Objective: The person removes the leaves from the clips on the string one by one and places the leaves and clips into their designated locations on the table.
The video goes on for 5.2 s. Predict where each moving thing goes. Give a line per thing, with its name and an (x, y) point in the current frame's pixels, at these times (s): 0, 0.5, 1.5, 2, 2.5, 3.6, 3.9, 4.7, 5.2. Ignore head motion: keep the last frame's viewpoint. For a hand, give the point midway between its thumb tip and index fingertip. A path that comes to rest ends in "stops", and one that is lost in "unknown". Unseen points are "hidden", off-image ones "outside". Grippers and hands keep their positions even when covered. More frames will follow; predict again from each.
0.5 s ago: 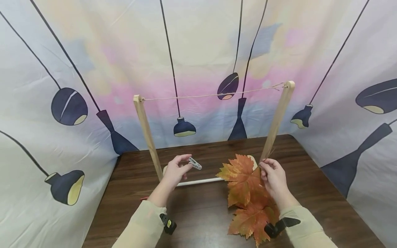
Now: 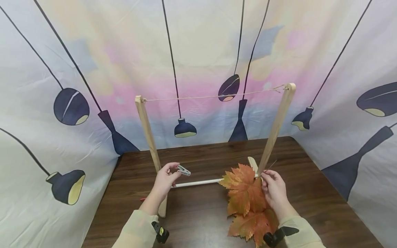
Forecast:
pale gray clothespin: (184, 170) (179, 177) (163, 184) (158, 189) (152, 191) (145, 194) stops
orange maple leaf: (244, 187) (246, 192) (248, 195) (248, 196) (248, 197) (250, 199) (250, 200) (251, 202) (251, 204)
left hand: (175, 169) (170, 176) (153, 185) (148, 190) (141, 191) (135, 194) stops
right hand: (259, 173) (260, 177) (261, 181) (261, 181) (261, 182) (264, 185) (264, 186) (264, 188) (265, 191)

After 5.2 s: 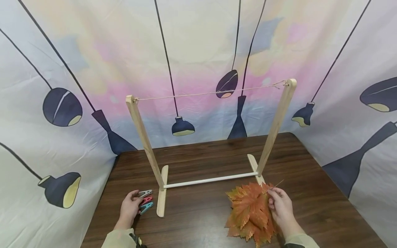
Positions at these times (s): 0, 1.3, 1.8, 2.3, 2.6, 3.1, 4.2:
left hand: (134, 196) (130, 199) (130, 198) (130, 198) (128, 198) (121, 197) (123, 185)
right hand: (265, 190) (267, 192) (274, 191) (280, 192) (282, 193) (289, 189) (290, 176)

